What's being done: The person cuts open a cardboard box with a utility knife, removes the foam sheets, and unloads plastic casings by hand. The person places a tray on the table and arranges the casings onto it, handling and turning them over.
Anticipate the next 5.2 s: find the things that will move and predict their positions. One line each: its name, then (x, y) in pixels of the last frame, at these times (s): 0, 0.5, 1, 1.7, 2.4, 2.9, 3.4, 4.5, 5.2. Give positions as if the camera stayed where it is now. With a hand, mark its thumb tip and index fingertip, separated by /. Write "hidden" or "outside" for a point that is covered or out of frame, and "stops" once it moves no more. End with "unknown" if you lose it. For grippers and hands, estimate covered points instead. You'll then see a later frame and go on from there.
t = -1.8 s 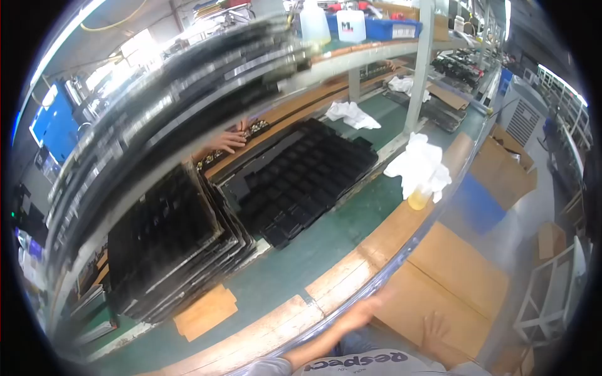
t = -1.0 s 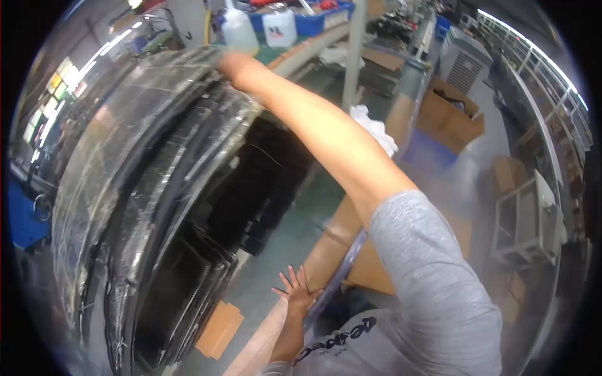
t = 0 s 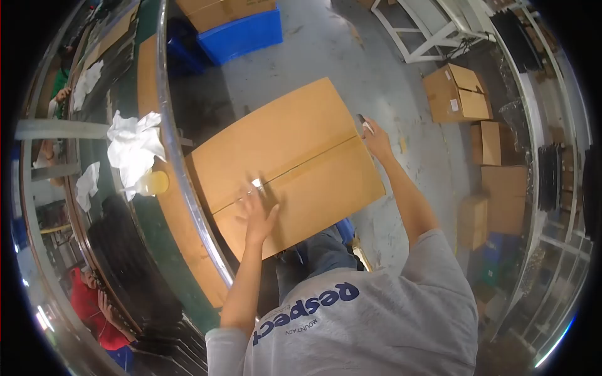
white-handled utility knife: (366, 125) (347, 99) (356, 107) (377, 150) (340, 164) (256, 200) (211, 215) (324, 153) (298, 164)
left hand: (276, 206)/(247, 184) (296, 209)/(267, 172) (296, 210)/(267, 173) (295, 209)/(268, 173) (291, 211)/(268, 186) (239, 230)/(221, 238) (241, 232)/(221, 241) (241, 234)/(225, 240) (235, 233)/(226, 238)
right hand: (364, 127)/(365, 120) (345, 98)/(346, 92) (352, 109)/(349, 105) (376, 153)/(374, 146) (345, 168)/(341, 157) (260, 203)/(254, 196) (215, 214)/(216, 213) (334, 158)/(327, 154) (307, 164)/(304, 163)

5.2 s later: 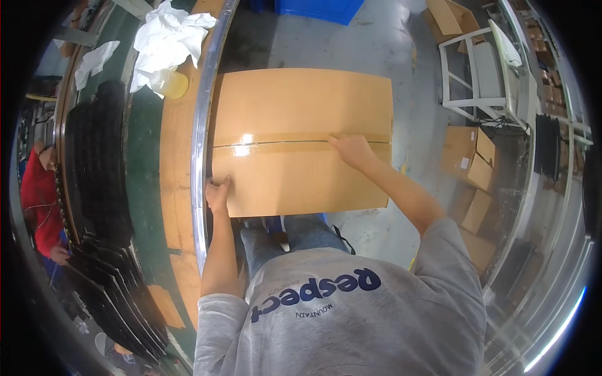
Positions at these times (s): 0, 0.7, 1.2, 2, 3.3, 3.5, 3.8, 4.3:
large cardboard box: (303, 142) (304, 142) (302, 140) (298, 171) (289, 234) (292, 228) (303, 206) (308, 182)
white-handled utility knife: (330, 140) (394, 144) (347, 137) (317, 157) (346, 261) (353, 266) (344, 253) (333, 240)
left hand: (227, 177)/(213, 178) (225, 178)/(214, 178) (228, 171)/(209, 173) (251, 223)/(243, 224) (254, 298)/(254, 294) (271, 296)/(270, 286) (280, 289)/(280, 276) (282, 276)/(277, 264)
right hand: (339, 144)/(336, 142) (403, 152)/(398, 146) (348, 146)/(350, 144) (317, 160)/(319, 155) (348, 264)/(351, 259) (348, 269)/(353, 263) (341, 254)/(347, 252) (323, 244)/(324, 240)

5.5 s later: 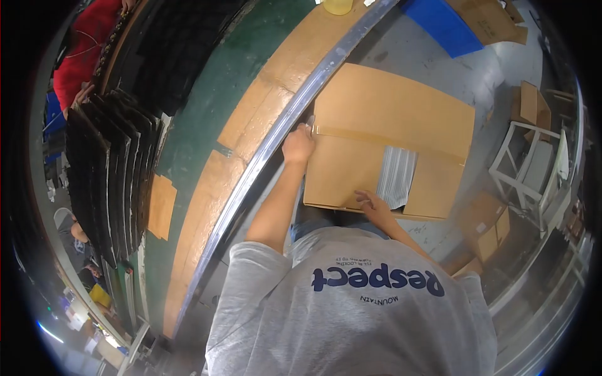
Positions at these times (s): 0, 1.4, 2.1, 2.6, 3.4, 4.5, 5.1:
large cardboard box: (388, 146) (398, 144) (404, 146) (403, 151) (415, 134) (409, 154) (440, 161)
white-handled utility knife: (309, 123) (301, 180) (320, 189) hidden hidden hidden hidden
left hand: (309, 127)/(304, 132) (303, 185)/(311, 191) (325, 182)/(330, 177) (338, 108)/(332, 87) (329, 60)/(338, 58) (358, 72)/(352, 74) (407, 74)/(404, 69)
right hand: (365, 204)/(360, 191) (387, 126)/(380, 125) (433, 30)/(417, 43) (456, 130)/(458, 126) (479, 103)/(481, 103) (470, 122)/(467, 121) (499, 177)/(499, 170)

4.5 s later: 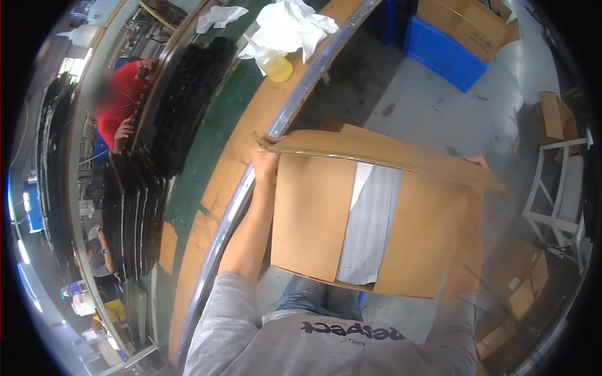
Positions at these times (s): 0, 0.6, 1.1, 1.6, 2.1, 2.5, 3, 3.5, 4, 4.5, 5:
large cardboard box: (369, 216) (382, 222) (385, 209) (382, 217) (388, 207) (392, 217) (383, 219) (383, 233) (359, 221) (354, 216) (320, 220)
white-handled utility knife: hidden hidden hidden (363, 105) (380, 202) hidden hidden hidden hidden (229, 153) (204, 161)
white foam sheet: (369, 223) (369, 223) (369, 223) (369, 223) (369, 223) (369, 223) (369, 223) (366, 193) (379, 194) (427, 255) (357, 206)
left hand: (286, 138)/(282, 141) (335, 126)/(333, 121) (342, 103)/(336, 105) (357, 106)/(353, 103) (374, 193)/(386, 193) (356, 201)/(364, 199) (256, 186)/(285, 175) (257, 188)/(291, 171) (225, 174)/(242, 155) (226, 157)/(234, 144) (212, 169)/(216, 159)
right hand: (465, 162)/(462, 161) (498, 228)/(500, 218) (514, 202)/(512, 199) (468, 165)/(473, 162) (409, 208)/(411, 209) (462, 262)/(461, 251) (446, 281)/(455, 275) (282, 212)/(309, 167) (364, 210)/(360, 205) (438, 272)/(442, 268) (312, 225)/(321, 209)

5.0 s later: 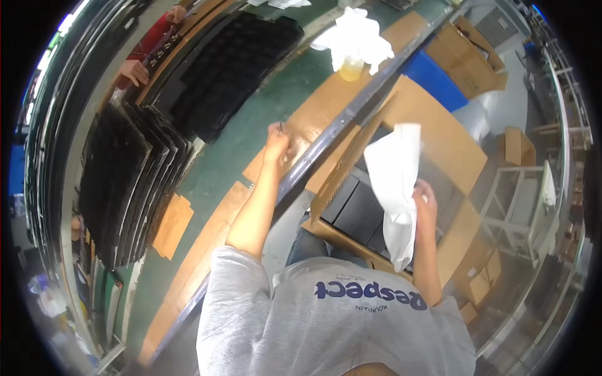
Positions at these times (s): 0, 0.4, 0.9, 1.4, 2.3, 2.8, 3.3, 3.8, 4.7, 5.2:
large cardboard box: (390, 193) (390, 193) (402, 193) (398, 199) (402, 199) (396, 197) (383, 191) (377, 192) (371, 185) (370, 169)
white-handled utility knife: (281, 129) (277, 122) (257, 117) stops
white foam sheet: (395, 188) (393, 202) (388, 216) (415, 250) (404, 247) (405, 248) (408, 249) (410, 250) (411, 241) (409, 230)
left hand: (286, 138)/(291, 130) (276, 119)/(263, 114) (327, 241)/(319, 209) (322, 204)/(314, 200) (324, 202)/(314, 198) (330, 208)/(320, 204) (325, 201)/(318, 198) (289, 190)/(290, 193) (308, 201)/(306, 204) (294, 180)/(299, 182)
right hand: (414, 189)/(415, 180) (409, 197)/(409, 187) (425, 217)/(428, 208) (450, 258)/(454, 258) (441, 236)/(442, 233) (439, 238)/(437, 239) (436, 236)/(433, 238) (434, 237)/(433, 238) (434, 233)/(434, 235) (433, 220)/(433, 222)

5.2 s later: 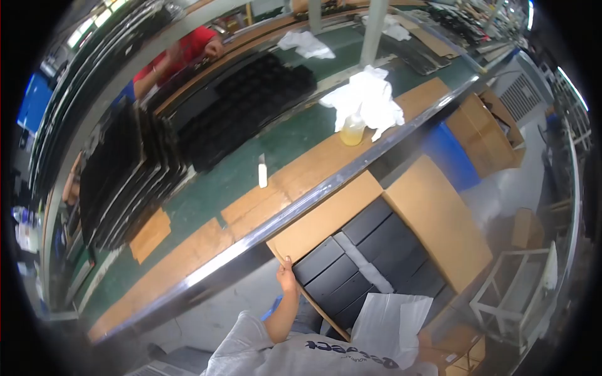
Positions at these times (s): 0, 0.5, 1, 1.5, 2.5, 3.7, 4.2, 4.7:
white foam sheet: (390, 326) (386, 321) (402, 315) (452, 366) (475, 302) (511, 275) (529, 249) (540, 228)
left hand: (286, 257)/(291, 258) (281, 234)/(283, 234) (379, 306)/(361, 277) (456, 364)/(455, 358) (473, 307)/(467, 294) (581, 211)/(580, 205) unknown
right hand: (417, 326)/(416, 328) (420, 324)/(418, 326) (438, 308)/(438, 299) (460, 359)/(467, 347) (478, 330)/(487, 307) (515, 276)/(515, 272) unknown

